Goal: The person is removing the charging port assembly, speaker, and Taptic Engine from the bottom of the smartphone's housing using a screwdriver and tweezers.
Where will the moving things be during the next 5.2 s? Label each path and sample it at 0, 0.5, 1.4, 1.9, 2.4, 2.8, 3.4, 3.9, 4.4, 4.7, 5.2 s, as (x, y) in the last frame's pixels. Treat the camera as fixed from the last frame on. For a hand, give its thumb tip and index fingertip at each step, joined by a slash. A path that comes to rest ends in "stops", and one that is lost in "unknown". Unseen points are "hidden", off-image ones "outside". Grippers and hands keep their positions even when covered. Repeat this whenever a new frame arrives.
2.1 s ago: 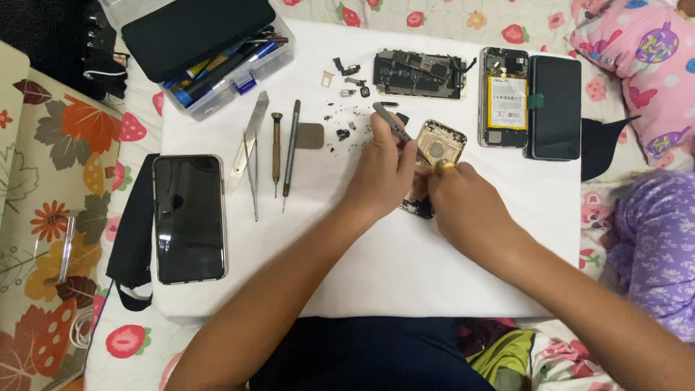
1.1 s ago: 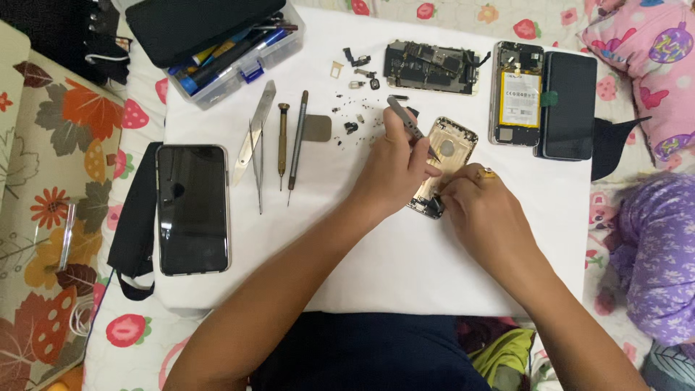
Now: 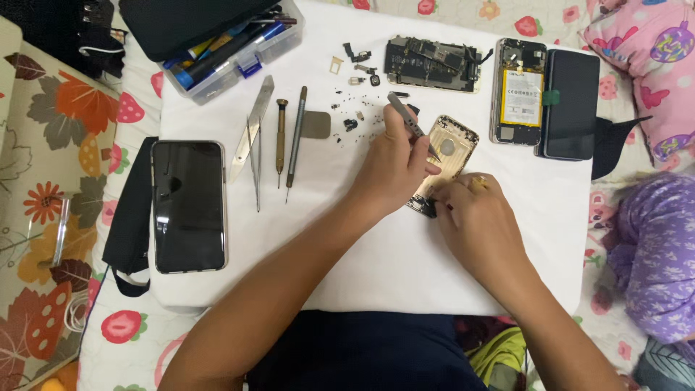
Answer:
perforated metal tweezers: (413, 125) (412, 126) (413, 129) (413, 127) (412, 124) (412, 114) (419, 149) stops
left hand: (421, 144)/(415, 131) (420, 142)/(413, 129) (422, 142)/(411, 128) (422, 146)/(416, 134) (423, 144)/(417, 129) (422, 140)/(423, 134) (424, 176)/(428, 157) (426, 174)/(429, 159) (426, 172)/(425, 151) stops
right hand: (440, 210)/(441, 205) (440, 206)/(440, 199) (433, 209)/(436, 188) (434, 207)/(439, 215) (435, 228)/(439, 192) (427, 223)/(435, 202) (437, 210)/(438, 208) (444, 207)/(444, 207) stops

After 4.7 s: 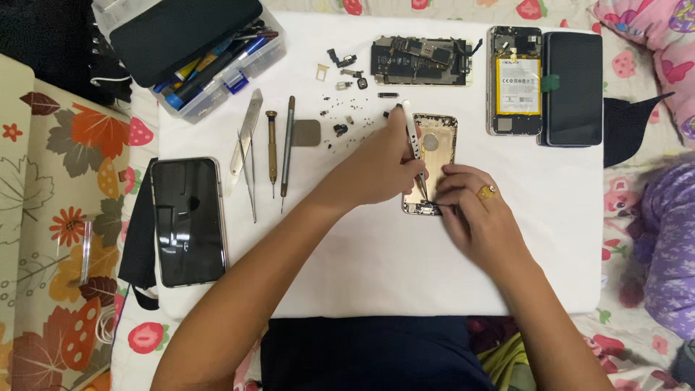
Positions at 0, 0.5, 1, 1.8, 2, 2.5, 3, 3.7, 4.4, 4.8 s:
perforated metal tweezers: (415, 148) (411, 152) (406, 145) (402, 117) (402, 116) (401, 115) (400, 115) (400, 116) (392, 100) (258, 102)
gold phone housing: (431, 164) (433, 165) (430, 160) (428, 138) stops
left hand: (413, 170)/(412, 145) (413, 172)/(413, 150) (411, 164)/(410, 143) (405, 136)/(405, 113) (407, 136)/(406, 114) (405, 138)/(403, 116) (405, 137)/(403, 115) (404, 139)/(403, 114) (399, 124)/(395, 101) (255, 126)/(250, 113)
right hand: (439, 206)/(441, 208) (438, 207)/(441, 207) (438, 205)/(440, 198) (427, 183)/(429, 178) (427, 182)/(430, 176) (426, 181)/(427, 174) (425, 180)/(424, 172) (430, 180)/(424, 160) (442, 185)/(426, 159) (439, 186)/(426, 162)

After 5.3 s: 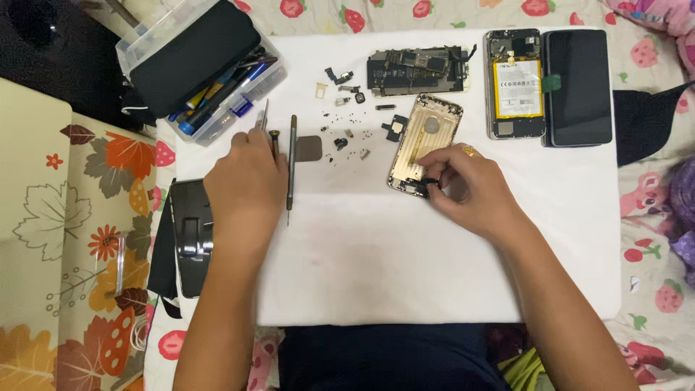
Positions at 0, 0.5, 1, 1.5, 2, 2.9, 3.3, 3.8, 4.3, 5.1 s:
perforated metal tweezers: (262, 122) (257, 148) stops
brass-handled screwdriver: (275, 143) (391, 139) hidden hidden hidden hidden hidden (326, 128) (309, 124) hidden
left hand: (276, 162)/(263, 161) (397, 168)/(384, 117) (426, 195)/(427, 169) (430, 200)/(452, 209) (420, 194)/(434, 194) (422, 196)/(436, 196) (420, 196)/(427, 186) (339, 149)/(334, 134) (326, 140)/(317, 130) (406, 191)/(407, 170)

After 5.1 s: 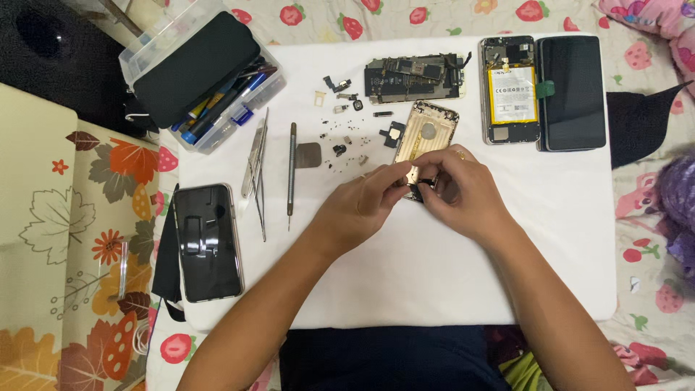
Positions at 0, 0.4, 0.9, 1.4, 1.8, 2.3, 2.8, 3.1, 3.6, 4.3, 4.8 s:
brass-handled screwdriver: hidden hidden hidden hidden hidden hidden hidden hidden hidden (313, 131) (299, 132)
left hand: (404, 195)/(404, 175) (399, 201)/(423, 190) (408, 198)/(411, 186) (407, 195)/(431, 194) (412, 195)/(416, 194) (406, 195)/(414, 195) (410, 195)/(417, 189) (405, 197)/(411, 185) (400, 192)/(399, 176) (328, 150)/(325, 136) (315, 148)/(313, 134)

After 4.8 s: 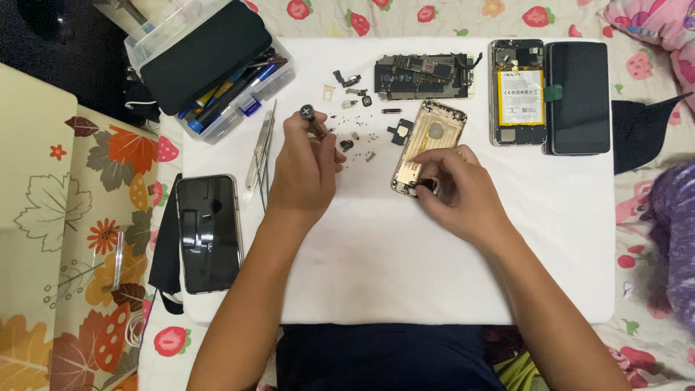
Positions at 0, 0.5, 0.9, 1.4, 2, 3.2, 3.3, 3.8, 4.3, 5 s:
perforated metal tweezers: (264, 146) (264, 146) (264, 146) (264, 146) (268, 125) (383, 161) (384, 163) (392, 166) (395, 168) (387, 163)
brass-handled screwdriver: (315, 124) (364, 147) (384, 156) (348, 135) (284, 149) stops
left hand: (327, 142)/(324, 127) (385, 170)/(377, 154) (400, 173)/(393, 164) (354, 143)/(351, 126) (268, 147)/(258, 149) (397, 172)/(392, 166) (396, 172)/(392, 167) (397, 177)/(395, 171) (399, 179)/(396, 176) (402, 173)/(393, 168)
right hand: (420, 195)/(417, 167) (426, 188)/(420, 158) (428, 198)/(420, 162) (420, 204)/(420, 167) (421, 209)/(421, 168) (412, 205)/(412, 164) (412, 206)/(413, 164) (412, 205)/(413, 165) (413, 207)/(413, 159) (419, 211)/(420, 156)

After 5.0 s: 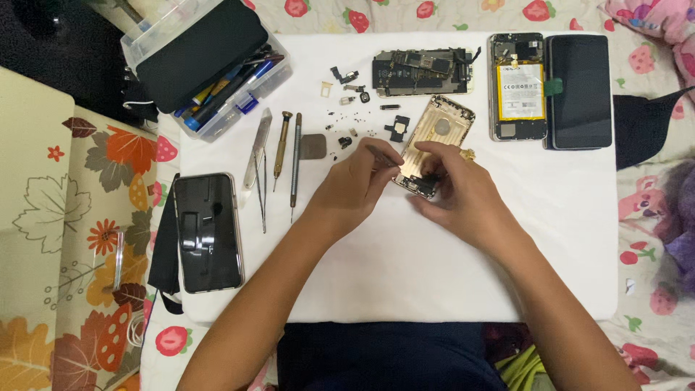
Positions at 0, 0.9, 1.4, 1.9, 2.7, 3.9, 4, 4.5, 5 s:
perforated metal tweezers: (386, 159) (400, 134) (415, 131) (417, 131) (395, 150) (386, 160) (387, 160) (385, 174) (386, 167)
left hand: (400, 169)/(391, 164) (413, 158)/(408, 138) (419, 155)/(416, 138) (420, 160)/(413, 141) (410, 167)/(400, 154) (402, 176)/(396, 166) (402, 176)/(396, 165) (398, 186)/(392, 180) (401, 179)/(395, 173)
right hand: (418, 207)/(419, 152) (432, 203)/(423, 166) (431, 204)/(423, 168) (432, 203)/(423, 169) (433, 196)/(425, 162) stops

